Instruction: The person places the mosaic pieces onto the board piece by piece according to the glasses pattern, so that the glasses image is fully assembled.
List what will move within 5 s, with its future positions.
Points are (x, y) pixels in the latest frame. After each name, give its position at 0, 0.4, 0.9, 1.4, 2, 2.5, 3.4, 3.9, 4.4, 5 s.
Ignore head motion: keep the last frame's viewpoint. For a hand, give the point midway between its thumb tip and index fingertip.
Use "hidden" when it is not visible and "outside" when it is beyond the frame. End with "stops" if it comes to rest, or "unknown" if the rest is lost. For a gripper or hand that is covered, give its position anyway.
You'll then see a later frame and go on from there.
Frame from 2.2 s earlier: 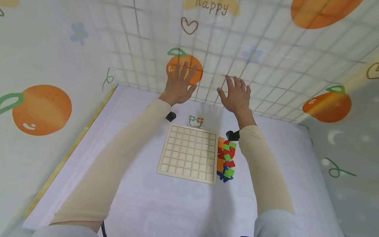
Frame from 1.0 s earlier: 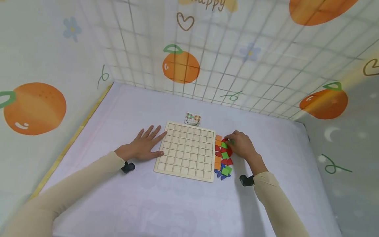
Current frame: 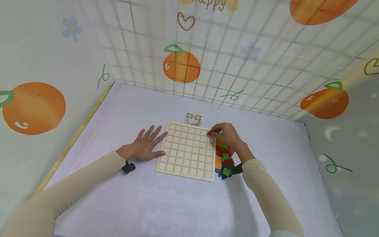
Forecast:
red quarter-circle tile: (210, 134) (197, 136) stops
orange square tile: (219, 143) (219, 143) (219, 143) (219, 143) (219, 143) (219, 143) (212, 138) (203, 137) stops
right hand: (210, 133) (198, 135) (197, 137) (205, 136) (218, 142) (218, 144) (211, 139) (202, 139) (201, 138) (212, 143)

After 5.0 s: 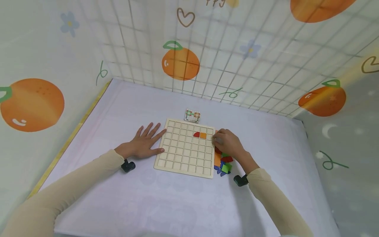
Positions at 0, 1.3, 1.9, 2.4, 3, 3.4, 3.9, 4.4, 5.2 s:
red quarter-circle tile: hidden (220, 139) (212, 138) stops
light orange square tile: (218, 133) (218, 133) (218, 133) (218, 133) (218, 133) (218, 133) (218, 134) (208, 141) (208, 142)
right hand: (211, 141) (218, 138) (211, 135) (208, 136) (213, 132) (214, 133) (214, 134) (206, 145) (207, 144)

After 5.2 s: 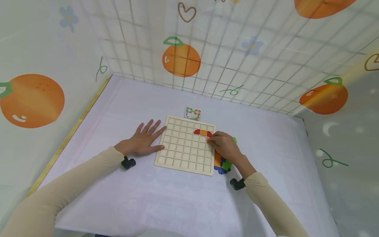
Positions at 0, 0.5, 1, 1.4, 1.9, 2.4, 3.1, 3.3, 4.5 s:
red quarter-circle tile: (218, 151) (218, 151) (218, 151) (219, 152) (219, 153) (211, 146) stops
right hand: (207, 142) (214, 147) (215, 152) (218, 152) (218, 153) (211, 145) (207, 146) (208, 148) (217, 163)

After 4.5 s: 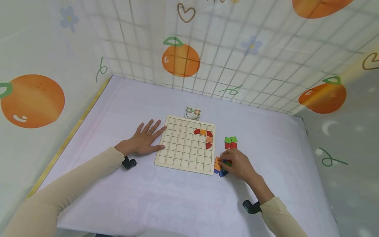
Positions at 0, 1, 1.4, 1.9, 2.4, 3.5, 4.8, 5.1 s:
orange square tile: (218, 160) (203, 143) stops
red quarter-circle tile: (233, 145) (233, 145) (233, 145) (233, 145) (233, 145) (225, 142) (195, 143) (195, 142)
right hand: (217, 162) (202, 146) (201, 148) (212, 148) (227, 155) (223, 144) (193, 143) (193, 143)

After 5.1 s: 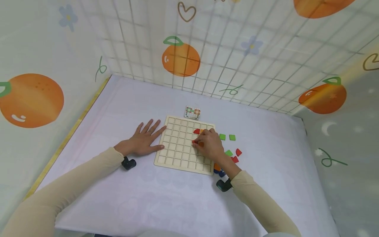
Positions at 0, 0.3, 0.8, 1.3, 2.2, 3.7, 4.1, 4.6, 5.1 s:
orange square tile: (217, 167) (217, 167) (217, 167) (217, 167) (218, 166) (198, 138) stops
right hand: (192, 143) (193, 143) (201, 140) (221, 153) (216, 168) (197, 139) (194, 140) stops

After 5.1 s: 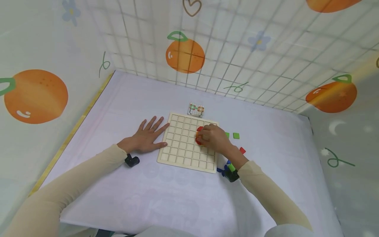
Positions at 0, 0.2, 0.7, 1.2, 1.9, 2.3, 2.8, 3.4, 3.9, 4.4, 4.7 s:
small dark blue tile: (220, 170) (220, 170) (220, 170) (220, 170) (220, 170) (219, 170) (222, 146) (221, 144) (214, 147) (211, 151) (210, 150)
right hand: (197, 139) (195, 140) (196, 139) (201, 145) (219, 173) (218, 173) (219, 147) (218, 144) (212, 146) (210, 150) (210, 151)

